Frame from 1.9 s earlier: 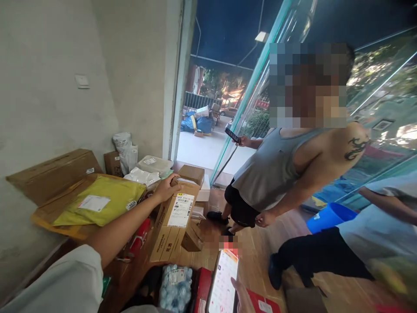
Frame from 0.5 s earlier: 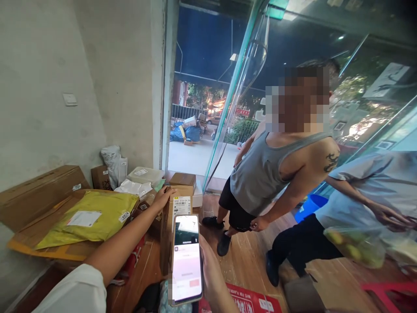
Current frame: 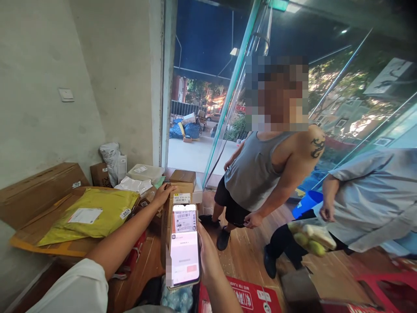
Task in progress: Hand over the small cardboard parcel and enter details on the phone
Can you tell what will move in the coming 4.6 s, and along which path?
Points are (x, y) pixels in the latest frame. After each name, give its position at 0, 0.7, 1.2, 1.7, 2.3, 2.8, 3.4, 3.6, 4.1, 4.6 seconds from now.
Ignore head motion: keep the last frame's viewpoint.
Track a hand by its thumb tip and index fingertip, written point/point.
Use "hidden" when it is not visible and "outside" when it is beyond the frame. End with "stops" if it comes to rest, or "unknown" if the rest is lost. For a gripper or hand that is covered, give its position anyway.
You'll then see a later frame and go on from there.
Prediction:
small cardboard parcel with white label: (172, 219) (174, 216) (177, 224) (178, 223) (173, 232) (170, 231) (172, 230) stops
smartphone: (184, 245) (182, 244) (187, 253) (189, 254) (195, 262) (191, 248) (193, 251) (193, 252) (193, 255) (193, 260)
left hand: (175, 185)/(175, 187) (174, 188)/(172, 190) (169, 202)/(164, 205) (169, 199)/(167, 201) (169, 190)/(171, 193) (169, 192)/(169, 194) stops
right hand: (197, 223)/(186, 218) (189, 227)/(185, 225) (194, 224)/(185, 230) (197, 224)/(188, 231) (208, 230)/(195, 236) (199, 248)/(197, 233) (199, 252)/(199, 235) (200, 251)/(199, 235) (202, 240)/(199, 239) (204, 241)/(199, 242)

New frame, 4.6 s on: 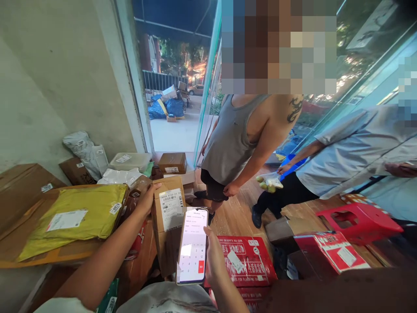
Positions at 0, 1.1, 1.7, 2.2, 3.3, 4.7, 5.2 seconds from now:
small cardboard parcel with white label: (169, 222) (171, 218) (175, 210) (178, 203) (194, 182) (206, 181) (206, 181)
smartphone: (193, 245) (194, 244) (197, 240) (197, 234) (201, 219) stops
left hand: (160, 183)/(160, 185) (161, 182)/(161, 184) (166, 176)/(166, 178) (171, 171)/(171, 173) (191, 186)/(191, 188) (197, 223)/(193, 210) (198, 222)/(193, 207)
right hand: (202, 226)/(197, 226) (203, 224)/(199, 226) (204, 221)/(198, 224) (206, 217)/(199, 220) (213, 210)/(204, 207) (207, 226)/(205, 212) (207, 225)/(206, 208)

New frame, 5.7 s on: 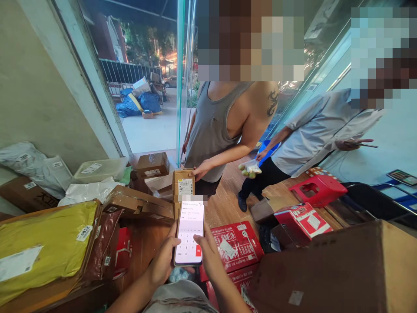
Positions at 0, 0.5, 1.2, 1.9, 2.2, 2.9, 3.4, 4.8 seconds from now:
left hand: (183, 237)/(178, 217) (183, 234)/(179, 216) (181, 237)/(178, 218) (181, 241)/(177, 219) (181, 242)/(178, 218) (181, 238)/(180, 218) (183, 239)/(180, 218) (183, 246)/(180, 217)
right hand: (194, 235)/(194, 219) (190, 242)/(193, 218) (194, 242)/(194, 218) (188, 255)/(194, 218) (187, 252)/(194, 219) (195, 239)/(195, 218) (195, 248)/(194, 222) (194, 249)/(194, 221)

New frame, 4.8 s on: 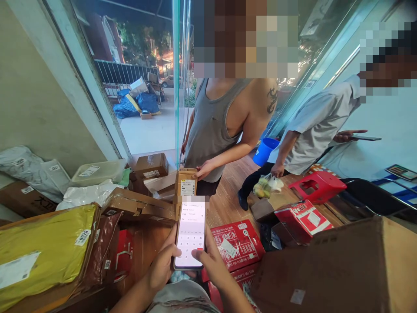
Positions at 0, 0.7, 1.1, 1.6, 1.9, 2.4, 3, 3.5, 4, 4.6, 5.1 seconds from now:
left hand: (183, 249)/(179, 219) (181, 250)/(179, 220) (182, 252)/(178, 220) (185, 246)/(180, 220) (185, 249)/(180, 221) (179, 244)/(177, 220) (179, 269)/(178, 222) (186, 238)/(179, 221) (186, 256)/(178, 221) (181, 241)/(178, 220) (183, 246)/(178, 224)
right hand: (194, 252)/(194, 223) (198, 229)/(192, 222) (199, 220)/(190, 223) (190, 243)/(192, 218) (194, 245)/(193, 218) (193, 251)/(193, 220) (195, 257)/(192, 220) (194, 258)/(192, 222) (195, 248)/(194, 218) (194, 251)/(194, 218) (192, 243)/(193, 221)

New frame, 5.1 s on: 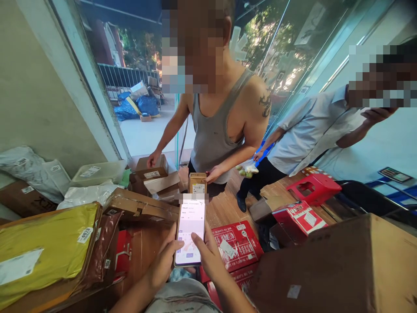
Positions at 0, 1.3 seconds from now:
right hand: (193, 235)/(194, 217) (215, 242)/(213, 207)

